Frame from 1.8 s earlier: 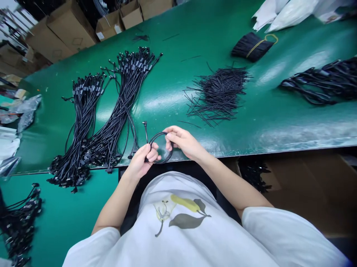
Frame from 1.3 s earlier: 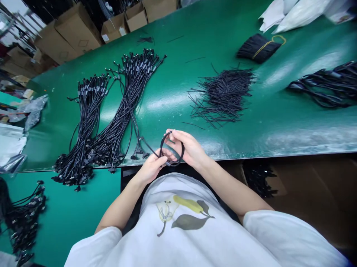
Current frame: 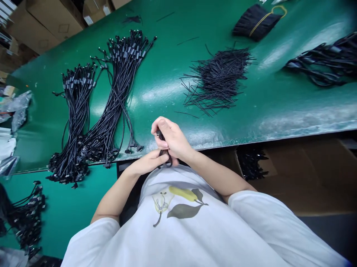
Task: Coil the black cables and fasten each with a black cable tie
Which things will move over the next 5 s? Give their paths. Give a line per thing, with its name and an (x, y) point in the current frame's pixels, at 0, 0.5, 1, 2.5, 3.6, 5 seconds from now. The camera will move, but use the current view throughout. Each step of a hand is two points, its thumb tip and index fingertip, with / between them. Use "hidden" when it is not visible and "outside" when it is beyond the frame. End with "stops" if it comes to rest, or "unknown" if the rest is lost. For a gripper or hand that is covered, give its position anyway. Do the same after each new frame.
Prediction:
black cable with connectors: (165, 149) (171, 145) (175, 149) (167, 152) (175, 162) (177, 166)
left hand: (168, 153)/(172, 159) (171, 145)/(177, 156) (175, 151)/(182, 157) (169, 145)/(171, 152) (177, 155)/(182, 164) (183, 158)/(189, 172)
right hand: (162, 116)/(156, 130) (169, 107)/(162, 126) (171, 108)/(168, 128) (167, 147)/(170, 141) (180, 157)/(174, 156) (189, 161)/(184, 156)

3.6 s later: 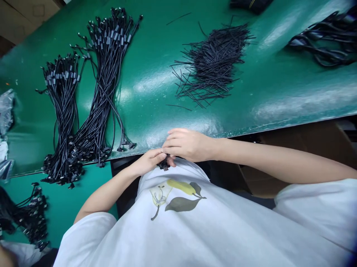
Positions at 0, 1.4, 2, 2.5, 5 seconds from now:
black cable with connectors: (166, 160) (167, 164) (159, 146) (162, 128) (113, 175)
black cable tie: hidden hidden (221, 48) (174, 119) hidden
left hand: (167, 153)/(173, 161) (172, 156)/(179, 169) (159, 146)/(165, 153) (159, 133)/(167, 126) (119, 184)/(123, 170)
right hand: (170, 155)/(165, 154) (179, 158)/(174, 153) (226, 46)/(222, 49) (181, 115)/(178, 117) unknown

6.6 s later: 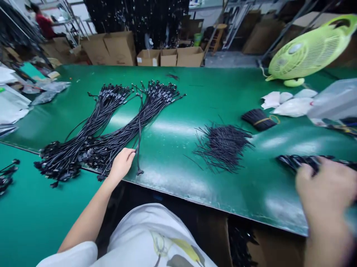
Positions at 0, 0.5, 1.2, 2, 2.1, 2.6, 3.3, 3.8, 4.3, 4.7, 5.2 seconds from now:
black cable with connectors: hidden hidden (107, 105) (155, 157) (162, 161) (140, 154) (161, 167) (161, 173) (167, 185) (163, 189) (172, 201)
left hand: (135, 154)/(137, 153) (125, 126)/(126, 125) (76, 127)/(81, 132) (153, 165)/(159, 167) (163, 177)/(168, 180) (116, 156)/(123, 160) (158, 166)/(159, 177) (167, 180)/(167, 183) (166, 180)/(171, 193) (170, 185)/(165, 192) (183, 197)/(177, 203)
right hand: (277, 167)/(254, 160) (147, 143)/(144, 144) (168, 68)/(171, 78) (178, 185)/(182, 187) (180, 174)/(187, 175) (214, 156)/(206, 152) (169, 161)/(168, 164) (166, 169)/(158, 168) (189, 156)/(166, 162) (167, 191)/(170, 175) (181, 199)/(180, 196)

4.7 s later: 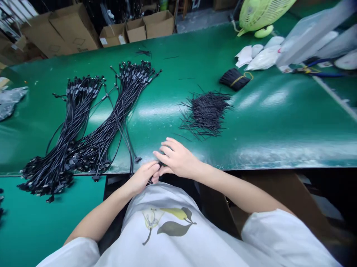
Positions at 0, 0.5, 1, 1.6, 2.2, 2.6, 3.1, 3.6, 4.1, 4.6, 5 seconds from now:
black cable with connectors: (156, 171) (180, 174) (188, 155) (204, 151) (163, 162) (139, 186) (107, 172) (103, 206) (157, 157) (191, 157) (219, 147)
black cable tie: hidden hidden hidden (233, 106) (204, 120) (183, 130) (153, 145) (156, 147) (159, 148) hidden hidden
left hand: (160, 165)/(159, 173) (175, 171)/(172, 178) (172, 164)/(170, 173) (175, 158)/(176, 160) (168, 155)/(171, 158) (164, 164)/(163, 164) (149, 146)/(159, 144) (142, 143)/(156, 158) (161, 157)/(163, 146) (174, 154)/(173, 161) (184, 154)/(183, 157)
right hand: (159, 171)/(159, 156) (174, 174)/(174, 171) (228, 105)/(225, 105) (237, 106)/(230, 108) (172, 161)/(166, 159) (167, 165)/(166, 163) (154, 145)/(157, 150) (155, 156)/(158, 162) (160, 148)/(163, 157) (171, 141)/(165, 142) (186, 134)/(175, 141)

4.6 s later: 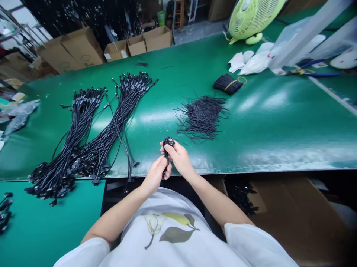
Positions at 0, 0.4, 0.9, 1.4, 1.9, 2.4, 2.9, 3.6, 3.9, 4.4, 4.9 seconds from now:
black cable with connectors: (167, 154) (172, 152) hidden hidden hidden hidden hidden hidden (301, 120) stops
black cable with connectors: hidden hidden hidden (116, 132) (103, 133) (97, 122) (83, 156) (119, 146) (139, 159) (142, 157) (145, 163)
left hand: (167, 156)/(168, 164) (177, 156)/(177, 159) (136, 159)/(130, 148) (115, 133)/(117, 129) (97, 154)/(104, 151) (79, 156)/(83, 162) (51, 166)/(64, 162) (102, 149)/(112, 147) (132, 160)/(136, 167) (137, 158)/(141, 166) (150, 170)/(152, 163)
right hand: (165, 144)/(160, 145) (178, 137)/(170, 144) unknown

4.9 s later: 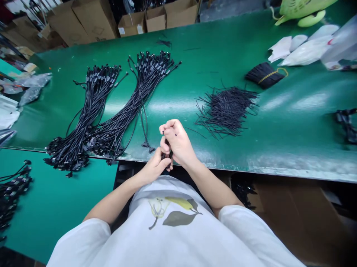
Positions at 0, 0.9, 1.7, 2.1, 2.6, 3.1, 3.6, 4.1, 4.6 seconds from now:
black cable with connectors: (167, 151) (173, 152) (181, 154) (184, 153) (189, 144) (178, 144) (171, 158) (173, 160) (173, 164)
black cable tie: hidden hidden (261, 101) (270, 101) (189, 146) (177, 148) hidden hidden hidden
left hand: (172, 158)/(171, 152) (174, 149)/(172, 160) (181, 156)/(179, 164) (185, 153)/(185, 159) (191, 146)/(192, 145) (176, 148)/(177, 154) (176, 155)/(177, 162) (177, 163)/(176, 146) (175, 166)/(174, 148)
right hand: (163, 129)/(165, 131) (181, 144)/(175, 144) (257, 108)/(249, 113) (268, 108)/(262, 109) (191, 143)/(184, 136) (183, 149)/(180, 149) (179, 159)/(170, 158) (178, 158)/(171, 164) (181, 162)/(177, 165)

